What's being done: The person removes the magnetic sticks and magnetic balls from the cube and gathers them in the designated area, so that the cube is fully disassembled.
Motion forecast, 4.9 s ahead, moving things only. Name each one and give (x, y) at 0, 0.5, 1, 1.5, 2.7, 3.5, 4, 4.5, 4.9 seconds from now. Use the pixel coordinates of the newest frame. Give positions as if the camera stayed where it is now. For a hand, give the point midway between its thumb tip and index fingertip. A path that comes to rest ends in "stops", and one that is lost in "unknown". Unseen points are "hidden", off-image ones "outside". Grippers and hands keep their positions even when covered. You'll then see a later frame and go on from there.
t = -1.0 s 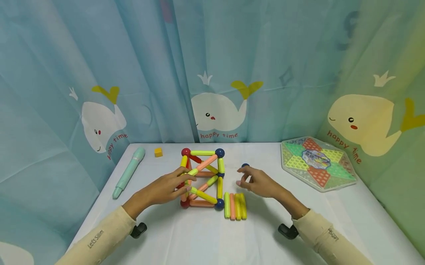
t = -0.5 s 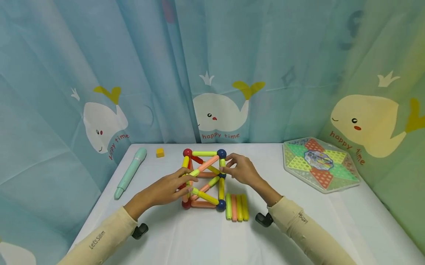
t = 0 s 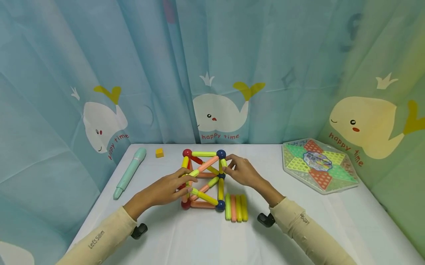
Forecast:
short lime-green magnetic stick: (224, 164) (227, 165) (233, 169) (238, 180) (231, 182) stops
right hand: (231, 165) (234, 165) (238, 168) (244, 181) (237, 184) (236, 183) (235, 183) (235, 181) (214, 203)

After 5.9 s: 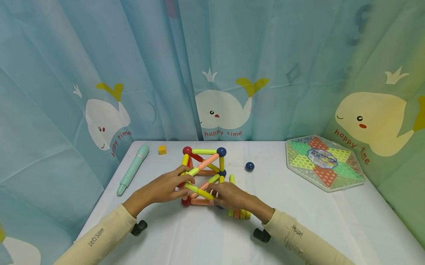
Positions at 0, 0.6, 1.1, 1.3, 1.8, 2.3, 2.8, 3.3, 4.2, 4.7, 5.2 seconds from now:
long yellow magnetic stick: (207, 195) (207, 195) (212, 193) (214, 192) (243, 192) (265, 211) (259, 210) (254, 206) stops
left hand: (201, 190) (200, 190) (200, 190) (201, 190) (201, 191) (201, 191) (201, 191) (202, 189) (199, 154) (204, 155) (204, 154)
right hand: (216, 199) (216, 199) (219, 199) (221, 197) (245, 188) (263, 200) (258, 201) (258, 196) (212, 189) (199, 190) (195, 190)

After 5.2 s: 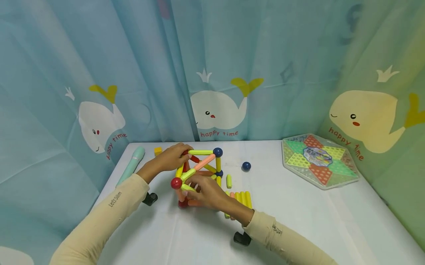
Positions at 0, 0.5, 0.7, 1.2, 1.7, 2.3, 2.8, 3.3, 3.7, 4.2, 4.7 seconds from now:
short lime-green magnetic stick: (188, 188) (189, 188) (189, 189) (195, 189) (231, 194) (247, 181) (235, 180) (232, 180) (229, 180) stops
right hand: (192, 191) (192, 191) (192, 190) (198, 190) (237, 195) (253, 183) (241, 182) (237, 182) (233, 182) (232, 182) (236, 177)

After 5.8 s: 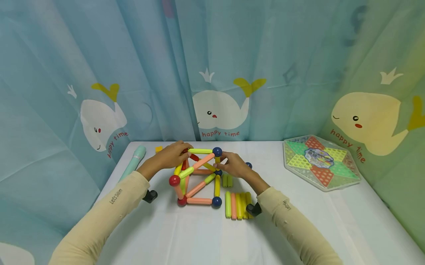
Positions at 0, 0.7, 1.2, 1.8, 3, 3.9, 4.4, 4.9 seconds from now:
long yellow magnetic stick: (218, 163) (218, 163) (218, 163) (218, 163) (220, 162) (222, 160) (226, 158) (250, 171)
right hand: (222, 163) (224, 166) (223, 166) (223, 165) (226, 164) (228, 163) (231, 162) (254, 167)

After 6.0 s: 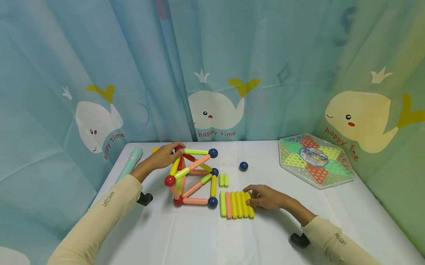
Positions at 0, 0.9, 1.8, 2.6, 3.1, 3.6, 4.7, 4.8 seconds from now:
right hand: (252, 198) (251, 190) (221, 149) (217, 159) stops

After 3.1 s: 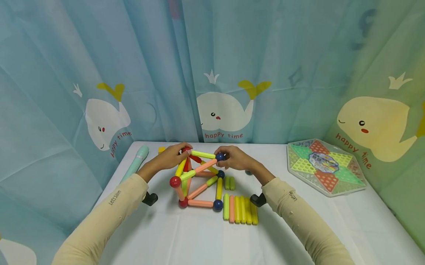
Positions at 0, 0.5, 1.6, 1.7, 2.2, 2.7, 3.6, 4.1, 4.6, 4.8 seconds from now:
dark blue magnetic ball: (220, 157) (220, 154) (221, 154) (221, 154) (222, 154) (228, 158) (263, 169) (262, 169) stops
right hand: (223, 161) (223, 159) (224, 160) (224, 160) (225, 159) (231, 162) (268, 169) stops

